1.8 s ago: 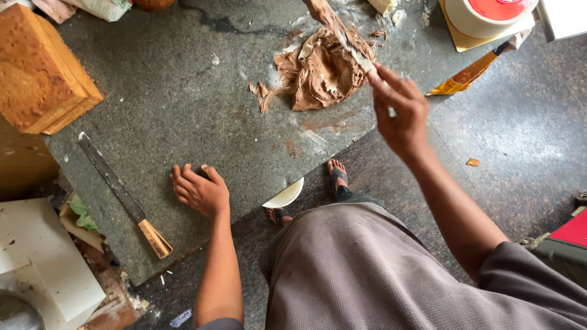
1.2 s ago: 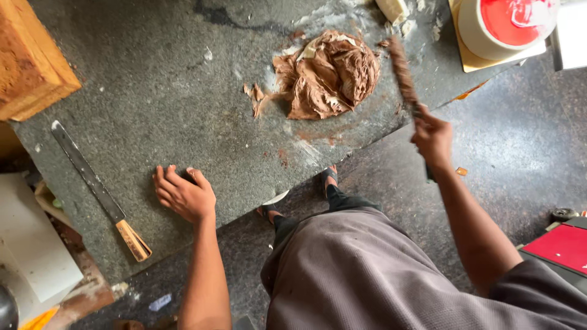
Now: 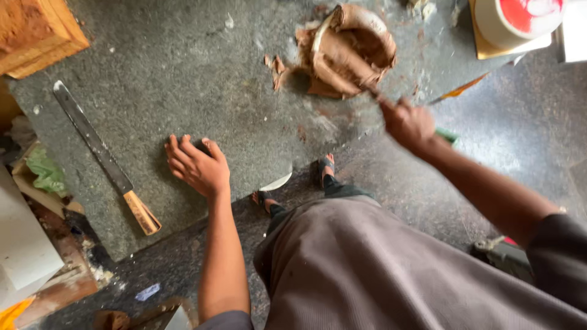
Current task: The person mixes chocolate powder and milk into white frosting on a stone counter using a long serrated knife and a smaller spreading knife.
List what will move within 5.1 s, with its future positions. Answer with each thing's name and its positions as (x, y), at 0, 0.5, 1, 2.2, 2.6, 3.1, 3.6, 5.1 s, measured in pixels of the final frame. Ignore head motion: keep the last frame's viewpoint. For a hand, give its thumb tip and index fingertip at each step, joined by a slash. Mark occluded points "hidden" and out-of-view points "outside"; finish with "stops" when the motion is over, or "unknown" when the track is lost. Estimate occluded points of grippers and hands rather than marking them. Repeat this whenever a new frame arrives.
green-handled spreading knife: (376, 95) (373, 84) (400, 56) (354, 93) (434, 72) (375, 82) (367, 109) (334, 127)
mound of chocolate frosting: (350, 51) (351, 52) (348, 50) (344, 60) (348, 61) (342, 60) (349, 58) (340, 68)
left hand: (202, 139)/(185, 137) (201, 142)/(183, 138) (198, 139)/(178, 136) (199, 148)/(179, 145) (201, 147)/(182, 144) (195, 149)/(177, 147) (199, 148)/(178, 146) (208, 159)/(189, 154)
right hand: (380, 104)/(373, 95) (369, 94)/(370, 90) (404, 66)/(400, 65) (357, 103)/(356, 100) (431, 94)/(427, 91) (380, 94)/(381, 89) (376, 117)/(371, 108) (336, 137)/(333, 124)

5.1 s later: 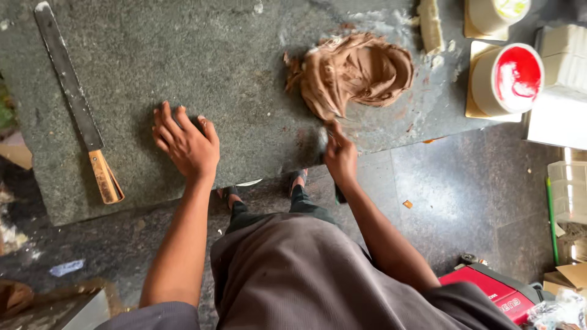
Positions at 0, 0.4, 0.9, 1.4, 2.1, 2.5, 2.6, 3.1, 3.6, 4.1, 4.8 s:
green-handled spreading knife: (332, 126) (400, 86) (434, 118) (404, 109) (375, 140) (374, 120) (371, 125) (422, 83) (406, 75) (420, 103) (385, 104)
mound of chocolate frosting: (353, 73) (363, 65) (364, 69) (362, 70) (360, 89) (350, 78) (350, 79) (351, 73) (351, 75) (354, 59) (357, 57)
left hand: (199, 118)/(180, 107) (195, 115)/(178, 108) (191, 123)/(176, 112) (194, 125)/(179, 111) (207, 132)/(190, 121) (197, 128)/(182, 113) (196, 127)/(180, 112) (192, 124)/(178, 108) (190, 111)/(173, 99) (194, 88)/(173, 76) (203, 84)/(181, 72)
right hand: (332, 137)/(332, 124) (400, 119)/(400, 99) (427, 138)/(430, 124) (403, 118)/(398, 107) (378, 145)/(382, 136) (385, 136)/(387, 123) (382, 144)/(382, 130) (425, 96)/(428, 86) (421, 85)/(412, 77) (438, 131)/(436, 117) (387, 122)/(387, 104)

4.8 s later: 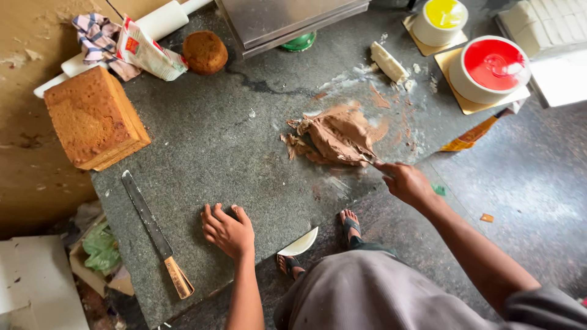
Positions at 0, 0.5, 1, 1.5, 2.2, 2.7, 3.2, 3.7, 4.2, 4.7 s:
green-handled spreading knife: (374, 161) (352, 173) (380, 158) (405, 130) (377, 164) (384, 159) (386, 169) (319, 178) (396, 147) (385, 171)
mound of chocolate frosting: (338, 136) (336, 137) (344, 130) (340, 132) (343, 129) (345, 134) (346, 135) (345, 128) (357, 124) (362, 125)
right hand: (384, 175)/(376, 161) (358, 179)/(359, 175) (381, 171)/(377, 162) (408, 141)/(404, 141) (381, 169)/(377, 163) (380, 167)/(376, 158) (404, 188)/(399, 173) (326, 184)/(324, 172) (405, 157)/(392, 149) (397, 184)/(391, 175)

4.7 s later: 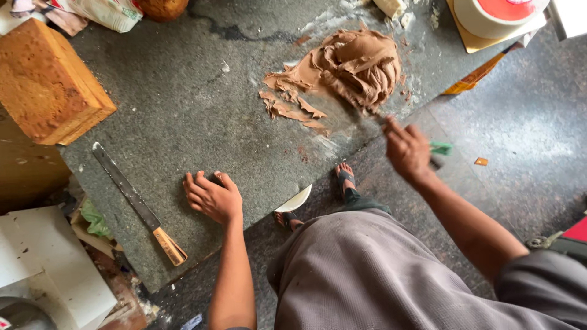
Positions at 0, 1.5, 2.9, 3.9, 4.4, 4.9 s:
green-handled spreading knife: (381, 119) (320, 153) (393, 64) (442, 75) (400, 135) (312, 155)
mound of chocolate frosting: (356, 68) (352, 71) (352, 71) (352, 71) (351, 79) (339, 83)
left hand: (217, 173)/(200, 172) (214, 176)/(199, 177) (217, 179)/(201, 178) (213, 181)/(200, 179) (219, 190)/(206, 186) (218, 186)/(205, 184)
right hand: (394, 133)/(387, 123) (348, 172)/(339, 151) (414, 100)/(404, 83) (452, 98)/(453, 80) (408, 163)/(409, 147) (333, 171)/(331, 161)

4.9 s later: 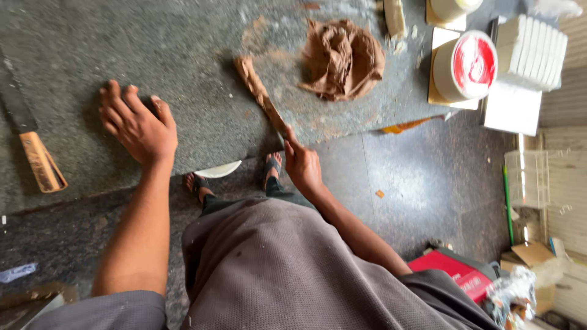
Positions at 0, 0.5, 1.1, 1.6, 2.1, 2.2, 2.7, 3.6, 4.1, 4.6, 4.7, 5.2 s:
green-handled spreading knife: (276, 119) (373, 51) (378, 106) (360, 108) (347, 117) (354, 96) (387, 109) (407, 70) (357, 101) (332, 97) (345, 89) (376, 74)
mound of chocolate frosting: (343, 60) (343, 60) (347, 62) (340, 60) (334, 70) (334, 62) (326, 59) (332, 76) (321, 69) (314, 52) (317, 51) (322, 50)
left hand: (150, 102)/(131, 91) (150, 98)/(131, 88) (148, 103)/(130, 90) (148, 106)/(131, 93) (154, 109)/(135, 96) (153, 107)/(133, 95) (151, 108)/(133, 96) (157, 107)/(137, 98) (153, 94)/(131, 82) (146, 89)/(122, 79) (145, 91)/(121, 81) (138, 82)/(111, 71)
right hand: (291, 144)/(292, 134) (372, 106)/(373, 90) (381, 124)/(384, 111) (379, 121)/(370, 105) (352, 129)/(355, 116) (355, 108)/(358, 92) (409, 133)/(400, 115) (424, 89)/(416, 73) (359, 113)/(356, 108) (337, 108)/(333, 100) (338, 99)/(334, 93) (370, 94)/(365, 93)

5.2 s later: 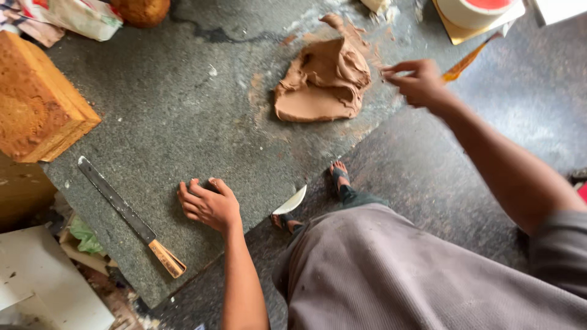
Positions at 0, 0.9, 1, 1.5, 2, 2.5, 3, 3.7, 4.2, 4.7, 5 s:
green-handled spreading knife: (381, 70) (338, 121) (356, 111) (381, 116) (311, 163) (371, 106) (307, 143) (386, 104) (349, 148) (350, 148) (349, 173)
mound of chocolate frosting: (325, 79) (322, 79) (316, 76) (326, 89) (311, 97) (331, 85) (331, 90) (329, 80) (337, 90) stops
left hand: (212, 179)/(195, 181) (205, 183)/(187, 185) (203, 183)/(185, 186) (212, 189)/(197, 190) (211, 193)/(195, 193) (215, 191)/(199, 192) (215, 197)/(199, 198) (212, 190)/(196, 191) (215, 197)/(201, 197) stops
right hand: (384, 90)/(381, 89) (346, 122)/(339, 117) (363, 122)/(353, 114) (400, 136)/(390, 121) (329, 169)/(322, 155) (390, 118)/(380, 103) (322, 152)/(319, 141) (403, 124)/(394, 110) (366, 166)/(358, 160) (370, 159)/(372, 157) (371, 178)/(371, 175)

